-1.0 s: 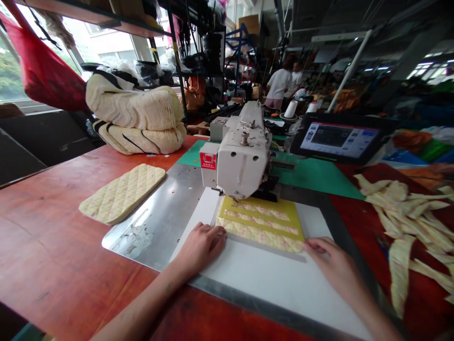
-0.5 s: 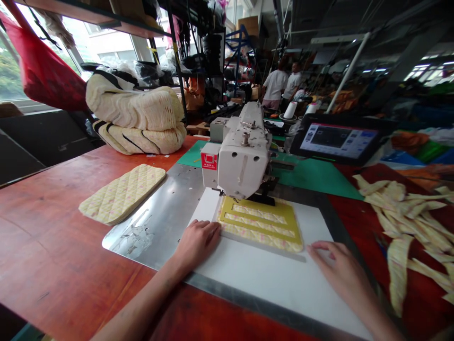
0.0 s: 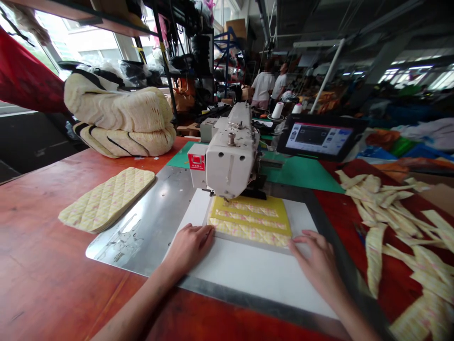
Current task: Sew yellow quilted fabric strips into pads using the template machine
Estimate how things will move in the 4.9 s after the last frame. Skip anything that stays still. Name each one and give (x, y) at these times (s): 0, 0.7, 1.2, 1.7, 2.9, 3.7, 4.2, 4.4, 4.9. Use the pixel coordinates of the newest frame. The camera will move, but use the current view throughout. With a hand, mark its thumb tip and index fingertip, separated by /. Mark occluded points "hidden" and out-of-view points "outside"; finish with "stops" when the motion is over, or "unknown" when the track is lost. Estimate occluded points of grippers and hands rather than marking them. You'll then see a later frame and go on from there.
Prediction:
yellow quilted fabric strip: (375, 258) (375, 258) (375, 258) (378, 256) (244, 297) (248, 296) (265, 209) (255, 205) (255, 212)
left hand: (213, 232)/(215, 233) (212, 233)/(212, 236) (211, 237)/(214, 232) (235, 248)/(231, 224) (246, 242)/(243, 244) (244, 241)/(238, 240) (233, 242)/(235, 243) (221, 238)/(226, 237) (217, 217)/(222, 216)
right hand: (290, 242)/(294, 241) (302, 244)/(302, 243) (320, 231)/(319, 230) (360, 229)/(361, 231) (248, 243)/(247, 242) (248, 242)/(244, 240) (242, 213)/(239, 216) (231, 211)/(229, 215) (233, 215)/(222, 208)

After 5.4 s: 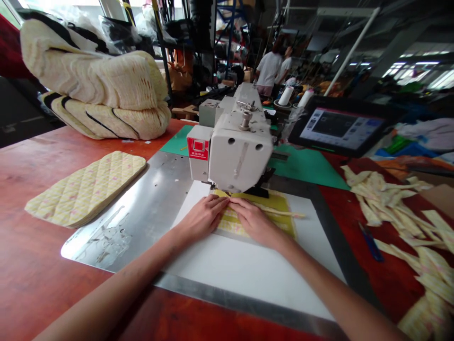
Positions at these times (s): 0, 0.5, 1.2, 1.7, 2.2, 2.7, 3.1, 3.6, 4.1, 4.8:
yellow quilted fabric strip: (265, 209) (267, 209) (262, 205) (269, 211) (265, 206) (226, 210) (211, 201) (209, 204) (206, 203) (209, 199)
left hand: (220, 214)/(233, 200) (222, 214)/(230, 207) (221, 210)/(224, 210) (221, 221)/(227, 218) (218, 225)/(228, 211) (239, 237)/(245, 228) (217, 211)/(215, 211) (217, 211)/(213, 212) (217, 216)/(215, 211) (243, 221)/(243, 223)
right hand: (238, 211)/(224, 204) (240, 214)/(231, 207) (245, 204)/(237, 202) (249, 212)/(239, 208) (281, 210)/(272, 206) (257, 226)/(244, 220) (221, 209)/(219, 207) (220, 211)/(219, 212) (223, 210)/(220, 212) (252, 198)/(248, 199)

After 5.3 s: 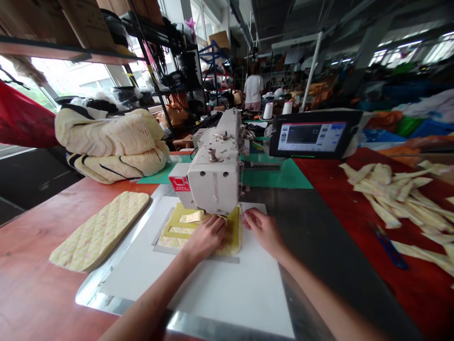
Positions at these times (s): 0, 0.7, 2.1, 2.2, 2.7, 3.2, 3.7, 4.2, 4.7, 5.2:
left hand: (224, 231)/(225, 228) (220, 228)/(226, 226) (219, 230)/(229, 227) (221, 232)/(229, 229) (214, 230)/(226, 227) (216, 234)/(223, 227) (217, 233)/(221, 225) (212, 227)/(216, 221) (216, 234)/(220, 228) (216, 245)/(222, 244)
right hand: (244, 215)/(243, 218) (236, 231)/(228, 228) (240, 225)/(233, 221) (239, 226)/(233, 223) (235, 235)/(226, 228) (236, 232)/(229, 229) (242, 230)/(231, 225) (236, 227)/(228, 223) (241, 230)/(232, 229) (251, 228)/(243, 223)

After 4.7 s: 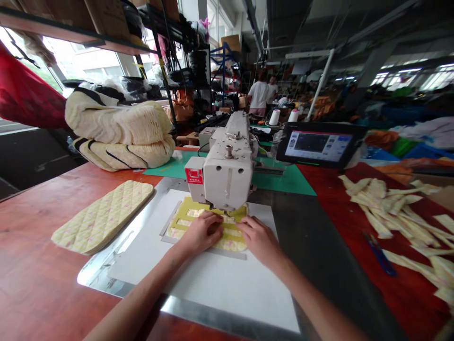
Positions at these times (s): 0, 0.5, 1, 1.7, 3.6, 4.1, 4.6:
yellow quilted pad: (208, 224) (208, 224) (208, 224) (298, 240) hidden hidden hidden
yellow quilted fabric strip: (211, 215) (213, 215) (213, 215) (277, 221) hidden hidden hidden
yellow quilted pad: (105, 215) (105, 215) (105, 215) (105, 215) (135, 244) (237, 316) (256, 268)
left hand: (219, 229)/(223, 224) (221, 238)/(225, 238) (210, 277)/(209, 287) (234, 288)/(236, 293) (147, 277)/(148, 283) (205, 330)/(226, 326) (222, 305)/(231, 293)
right hand: (244, 227)/(235, 225) (253, 226)/(245, 221) (298, 241)/(297, 240) (333, 251)/(338, 261) (247, 265)/(246, 258) unknown

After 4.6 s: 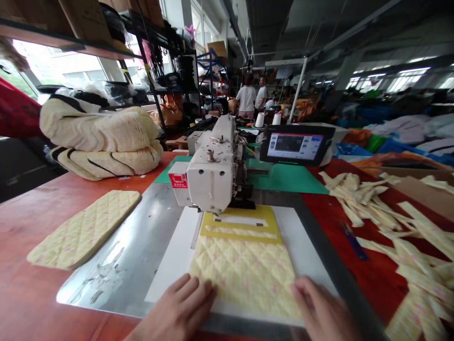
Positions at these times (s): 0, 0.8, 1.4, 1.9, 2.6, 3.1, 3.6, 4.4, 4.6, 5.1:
yellow quilted pad: (243, 265) (241, 232) (241, 233) (238, 230) stops
yellow quilted fabric strip: hidden hidden hidden hidden (448, 201) (364, 234) (206, 266) (240, 323) (243, 325) (238, 329)
left hand: (209, 304)/(218, 291) (211, 258)/(217, 252) (209, 268)/(209, 252) (208, 267)/(210, 251) (208, 264)/(214, 252) (255, 274)/(254, 243) (190, 243)/(193, 238) (235, 264)/(234, 260) (238, 266)/(238, 266) (234, 262)/(233, 261)
right hand: (290, 277)/(293, 285) (284, 246)/(286, 248) (282, 246)/(285, 247) (353, 233)/(349, 227) outside (363, 202)/(364, 197) (294, 262)/(300, 268) (235, 278)/(237, 268) (237, 280)/(239, 269) (240, 265)/(241, 261)

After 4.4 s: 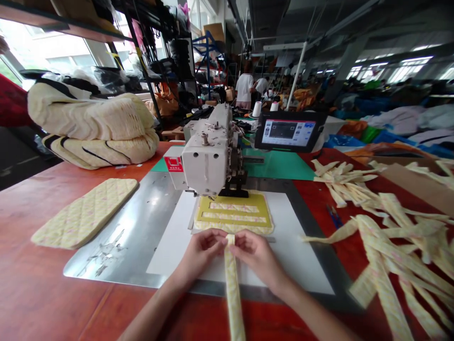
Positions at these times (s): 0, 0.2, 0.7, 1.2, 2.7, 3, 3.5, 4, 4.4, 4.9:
yellow quilted fabric strip: (232, 287) (234, 288) (230, 291) (240, 296) (243, 209) (241, 208) (240, 205) (243, 207) (244, 203) (241, 207)
left hand: (228, 239)/(228, 237) (231, 241)/(231, 242) (228, 238)/(227, 238) (230, 241)/(229, 244) (192, 225)/(199, 229) (194, 221)/(198, 222) (208, 217)/(213, 211) (209, 216)/(214, 210) (210, 213)/(212, 213) (201, 216)/(206, 215)
right hand: (228, 251)/(230, 244) (230, 253)/(232, 245) (233, 241)/(234, 238) (235, 240)/(236, 242) (215, 209)/(214, 211) (219, 213)/(209, 208) (220, 212)/(211, 207) (227, 215)/(216, 210) (233, 208)/(222, 205) (230, 208)/(221, 208)

